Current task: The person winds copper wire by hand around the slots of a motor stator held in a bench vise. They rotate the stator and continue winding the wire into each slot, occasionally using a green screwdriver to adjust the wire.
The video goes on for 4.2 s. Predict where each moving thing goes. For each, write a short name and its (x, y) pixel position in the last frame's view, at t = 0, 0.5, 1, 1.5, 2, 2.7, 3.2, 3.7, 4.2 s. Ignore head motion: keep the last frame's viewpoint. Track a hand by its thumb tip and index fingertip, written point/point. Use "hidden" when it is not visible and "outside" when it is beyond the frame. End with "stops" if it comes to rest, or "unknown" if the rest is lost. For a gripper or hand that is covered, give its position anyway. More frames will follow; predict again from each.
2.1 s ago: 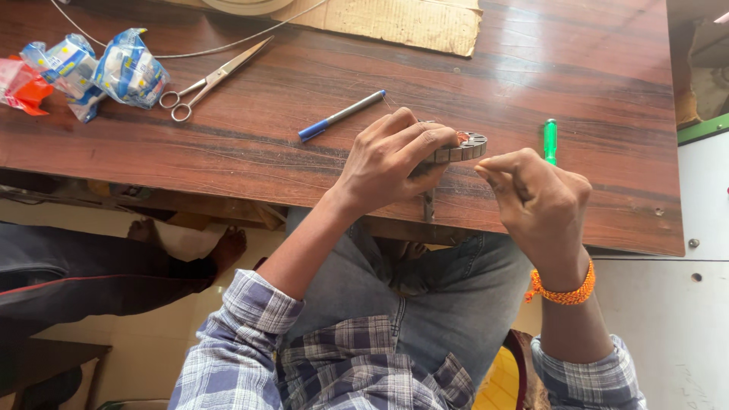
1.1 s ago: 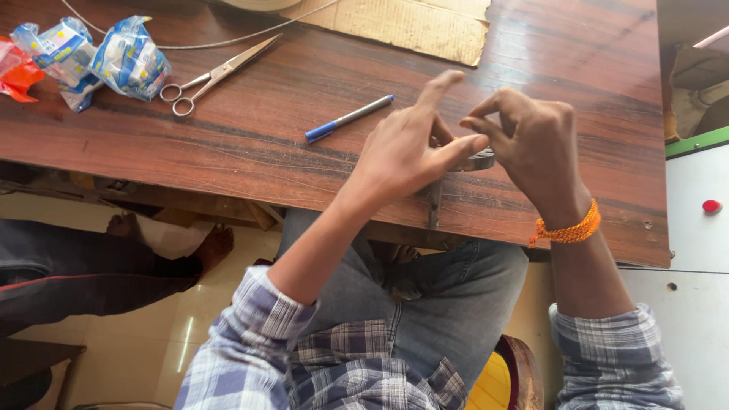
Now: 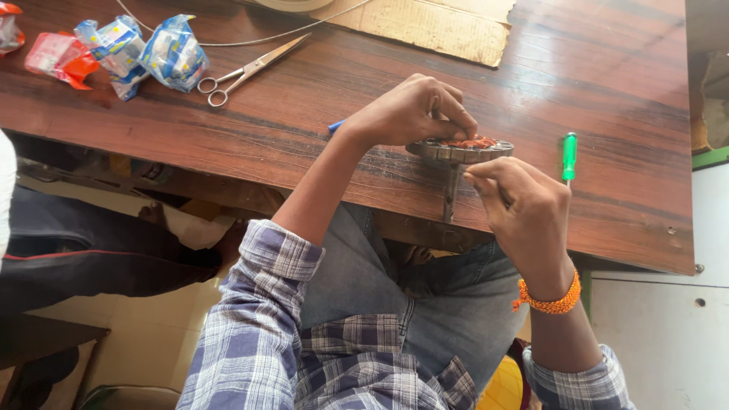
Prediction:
thin copper wire: (464, 172) (460, 167) (464, 194) (495, 173) (497, 166) (500, 142) (468, 118) (470, 98) (498, 140)
left hand: (464, 138)/(480, 129) (461, 140)/(477, 129) (471, 177)/(490, 141) (467, 172)/(479, 141) (473, 171)/(483, 141) (466, 171)/(476, 141) (465, 179)/(469, 140) (475, 126)/(473, 100) (455, 141)/(465, 137)
right hand: (468, 170)/(473, 166) (468, 167)/(473, 162) (471, 196)/(464, 191) (501, 170)/(512, 173) (501, 161)/(511, 162) (507, 138)/(514, 139) (471, 115)/(486, 117) (469, 95)/(493, 96) (504, 139)/(511, 132)

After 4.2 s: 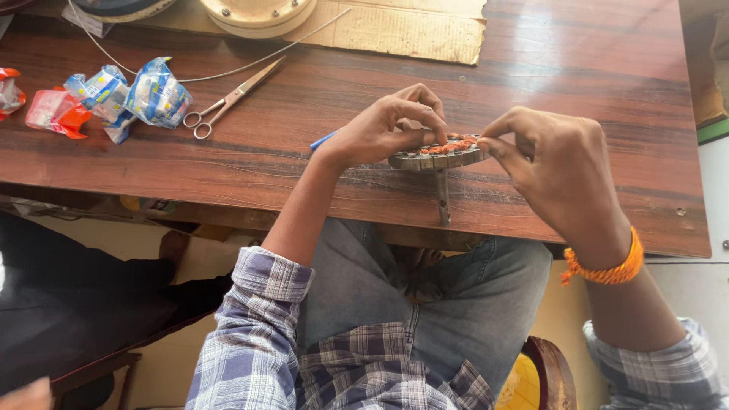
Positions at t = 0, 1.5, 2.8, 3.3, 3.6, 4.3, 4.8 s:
metal motor stator with copper coils: (440, 154) (449, 151) (459, 154) (444, 156) (444, 153) (449, 151) (454, 155)
thin copper wire: (476, 141) (464, 201) (459, 112) (465, 143) (453, 169) (442, 192) (512, 177)
left hand: (436, 145)/(447, 140) (476, 178)/(466, 136) (470, 134)/(455, 97) (445, 144)/(460, 132) (449, 141)/(464, 130) (452, 154)/(461, 124) (454, 173)/(463, 140)
right hand: (481, 139)/(488, 132) (476, 202)/(469, 198) (462, 103)/(473, 98) (472, 144)/(478, 139) (456, 167)/(465, 160) (454, 200)/(447, 196) (518, 177)/(525, 174)

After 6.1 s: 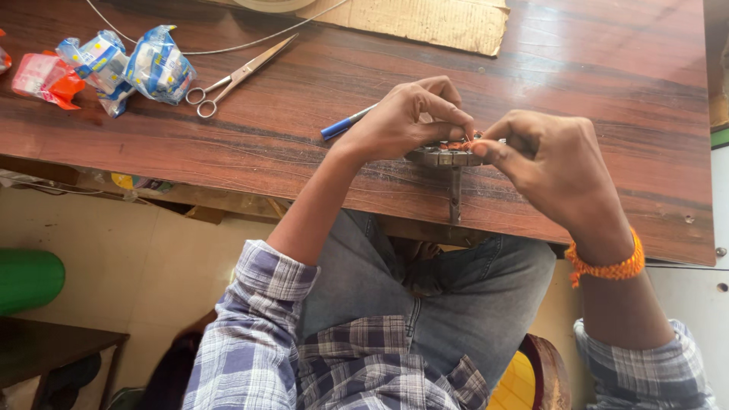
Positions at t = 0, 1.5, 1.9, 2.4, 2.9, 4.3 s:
metal motor stator with copper coils: (453, 154) (472, 152) (469, 156) (469, 152) (461, 153) (466, 147)
thin copper wire: (474, 141) (512, 181) (498, 168) (474, 127) (486, 138) hidden
left hand: (463, 138)/(477, 124) (474, 173)/(486, 138) (466, 175)/(482, 143) (482, 155)/(472, 93) (468, 138)/(474, 126) (460, 139)/(477, 119)
right hand: (482, 145)/(487, 141) (519, 178)/(527, 176) (501, 160)/(520, 160) (477, 123)/(495, 121) (496, 135)/(506, 136) (466, 198)/(458, 192)

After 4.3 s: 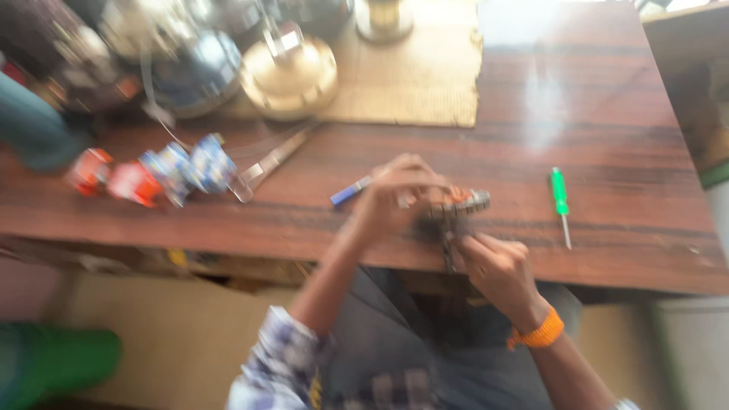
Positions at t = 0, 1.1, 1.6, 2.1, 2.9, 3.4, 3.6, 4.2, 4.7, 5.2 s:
metal motor stator with copper coils: (450, 204) (440, 204) (444, 207) (443, 209) (444, 209) (443, 207) stops
thin copper wire: hidden (445, 246) (459, 242) (461, 236) (461, 218) (448, 185) (444, 183) (460, 192) (450, 196) (437, 236)
left hand: (444, 198)/(454, 181) (437, 224)/(440, 200) (436, 227)/(436, 203) (441, 229)/(440, 203) (445, 225)/(444, 199) (446, 226)/(442, 197) (437, 201)/(424, 158) (437, 194)/(445, 188) (437, 193)/(450, 185) (437, 192)/(450, 184)
right hand: (467, 249)/(457, 243) (456, 254)/(453, 241) (467, 245)/(470, 237) (471, 237)/(471, 233) (466, 216)/(473, 215) (451, 184)/(459, 182) (447, 183)/(463, 179) (465, 192)/(468, 189) (458, 196)/(458, 191) (444, 244)/(439, 238)

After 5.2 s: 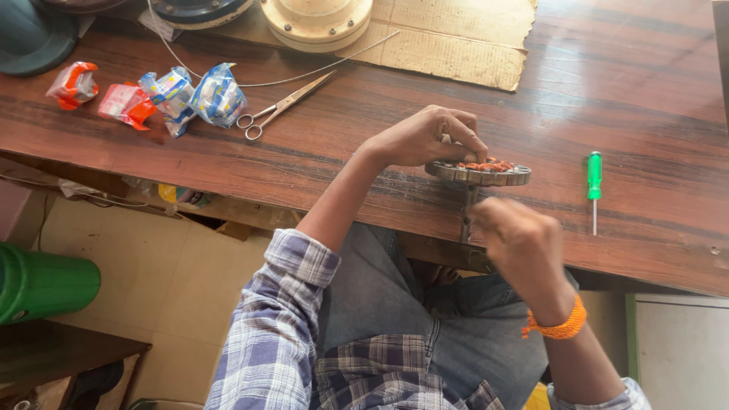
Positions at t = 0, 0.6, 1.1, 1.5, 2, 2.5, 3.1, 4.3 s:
thin copper wire: (470, 207) (534, 212) (519, 147) (485, 134) (491, 165) (476, 200) (509, 210) (497, 146)
left hand: (476, 160)/(492, 153) (486, 195)/(496, 165) (486, 197)/(497, 169) (499, 156)/(476, 99) (474, 160)/(488, 154) (483, 163)/(499, 153) (490, 193)/(508, 161) (503, 157)/(495, 123)
right hand: (476, 216)/(473, 210) (540, 212)/(549, 211) (523, 140)/(532, 141) (494, 127)/(495, 127) (498, 165)/(501, 159) (483, 205)/(484, 199) (518, 210)/(514, 207) (500, 142)/(514, 139)

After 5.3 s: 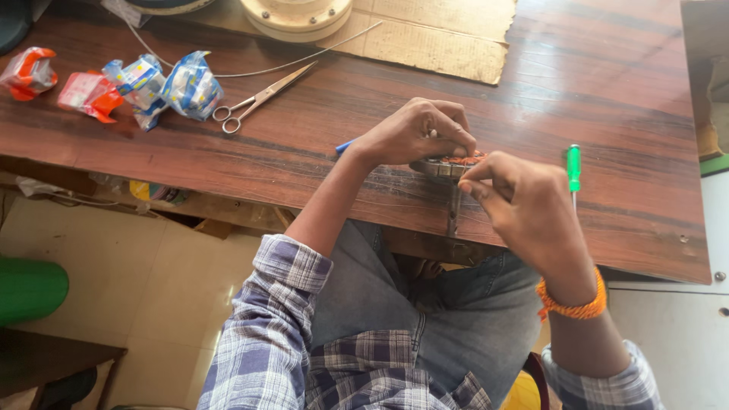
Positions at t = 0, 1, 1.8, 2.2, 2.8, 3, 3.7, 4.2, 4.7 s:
metal motor stator with copper coils: (453, 166) (474, 170) (469, 166) (467, 170) (458, 168) (460, 164) (471, 169) stops
thin copper wire: (459, 182) (512, 203) (485, 136) (484, 136) (485, 158) (459, 183) (487, 205) (503, 169) (509, 185)
left hand: (464, 154)/(480, 146) (472, 190)/(482, 160) (483, 195)/(472, 128) (484, 149)/(489, 144) (462, 156)/(478, 147) (465, 156)/(478, 147) (475, 189)/(486, 155) (471, 187)/(480, 156) (475, 185)/(480, 159)
right hand: (472, 181)/(470, 175) (519, 203)/(523, 199) (490, 135)/(497, 133) (490, 132)/(505, 132) (490, 160)/(496, 154) (465, 185)/(472, 178) (496, 206)/(497, 200) (507, 167)/(516, 167) (517, 184)/(523, 180)

